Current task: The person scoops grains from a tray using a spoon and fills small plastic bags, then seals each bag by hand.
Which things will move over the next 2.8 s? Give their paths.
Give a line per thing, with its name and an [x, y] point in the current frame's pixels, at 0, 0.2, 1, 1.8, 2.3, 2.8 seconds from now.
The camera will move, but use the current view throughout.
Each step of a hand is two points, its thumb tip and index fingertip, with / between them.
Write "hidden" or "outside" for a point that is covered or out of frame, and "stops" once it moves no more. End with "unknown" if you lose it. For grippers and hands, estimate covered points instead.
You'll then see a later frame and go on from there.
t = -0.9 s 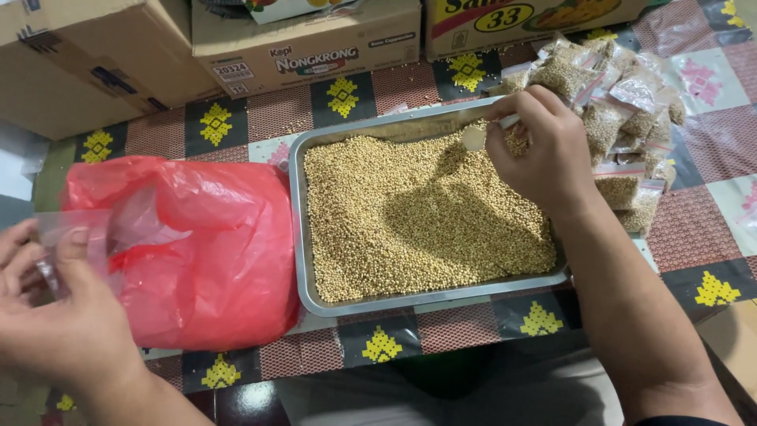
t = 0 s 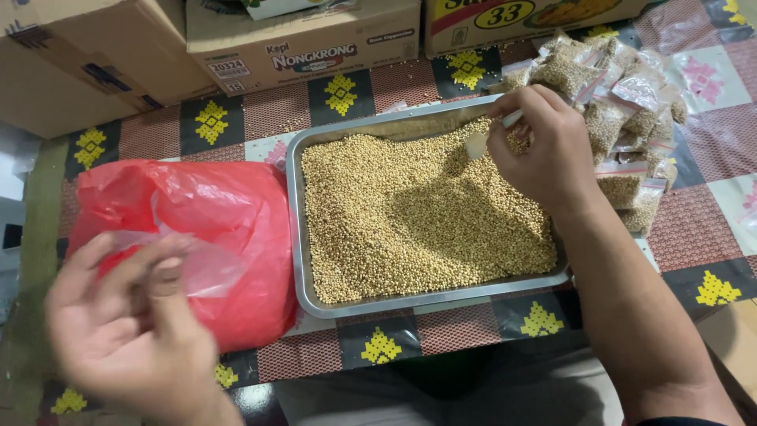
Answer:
small clear zip bag: [183, 263] [296, 225] [409, 161] [415, 168] [423, 170] [421, 157]
pale plastic spoon: [496, 130] [491, 137] [474, 153] [496, 126] [481, 143] [513, 120]
left hand: [170, 257]/[114, 243] [271, 195]/[238, 170] [404, 144]/[404, 135] [417, 166]/[416, 135] [445, 184]/[428, 134] [438, 169]/[419, 129]
right hand: [494, 125]/[499, 115] [491, 129]/[497, 112] [469, 152]/[474, 169] [521, 101]/[506, 112] [495, 126]/[490, 130] [528, 108]/[515, 111]

